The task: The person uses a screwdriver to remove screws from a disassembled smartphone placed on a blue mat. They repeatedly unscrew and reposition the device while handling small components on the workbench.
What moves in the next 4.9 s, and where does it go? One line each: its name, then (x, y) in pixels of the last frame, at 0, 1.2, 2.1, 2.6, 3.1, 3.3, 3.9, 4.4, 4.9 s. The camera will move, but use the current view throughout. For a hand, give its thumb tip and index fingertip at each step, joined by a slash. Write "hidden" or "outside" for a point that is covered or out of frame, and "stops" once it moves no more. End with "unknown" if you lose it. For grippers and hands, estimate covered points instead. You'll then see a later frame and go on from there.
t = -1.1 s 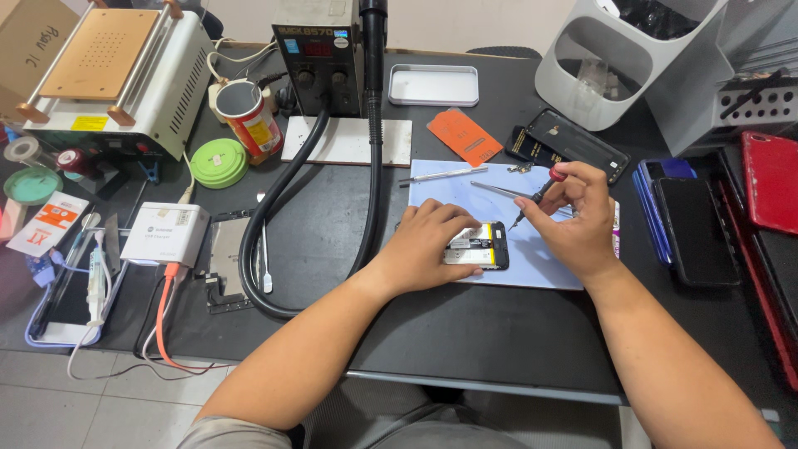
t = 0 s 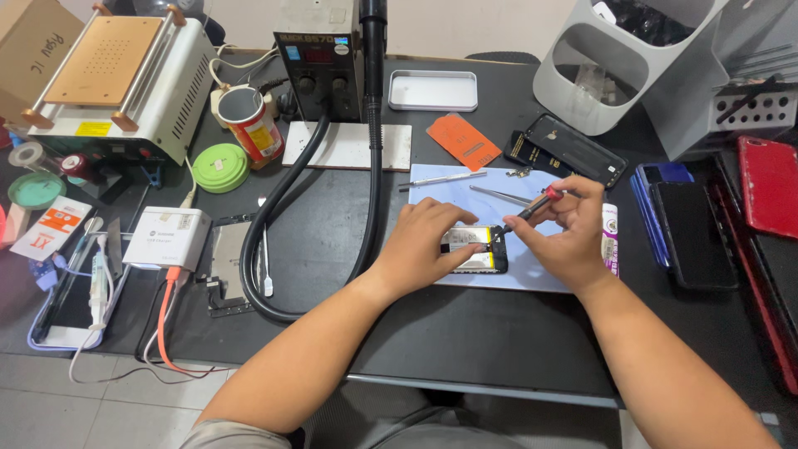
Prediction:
black precision screwdriver with red cap: (530, 210) (534, 201) (519, 204) (516, 206) stops
left hand: (477, 252)/(473, 224) (475, 280)/(472, 230) stops
right hand: (511, 221)/(553, 187) (516, 204)/(557, 175) (509, 211)/(535, 180) (510, 214)/(528, 185) (520, 211)/(536, 186) (517, 212)/(534, 185) (521, 212)/(540, 185) (515, 215)/(535, 187) (514, 216)/(535, 187)

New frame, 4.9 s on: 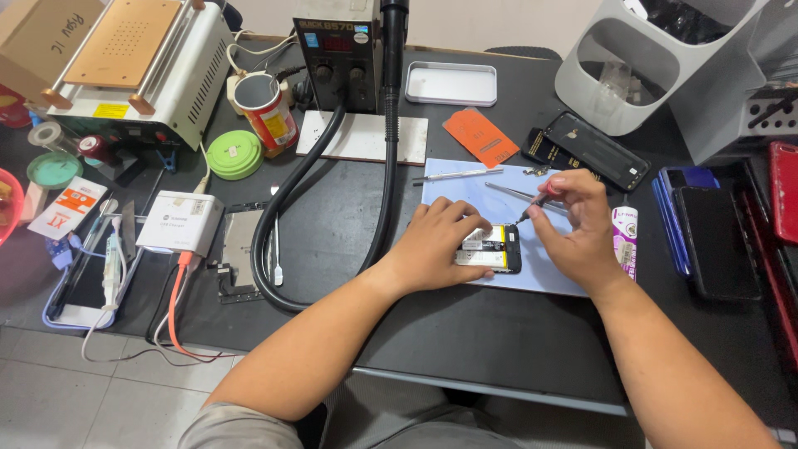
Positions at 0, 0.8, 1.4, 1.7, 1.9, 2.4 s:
left hand: (487, 277)/(486, 231) (488, 276)/(487, 231) (488, 276)/(488, 230) (491, 271)/(487, 229) (492, 267)/(487, 227) (492, 244)/(488, 235)

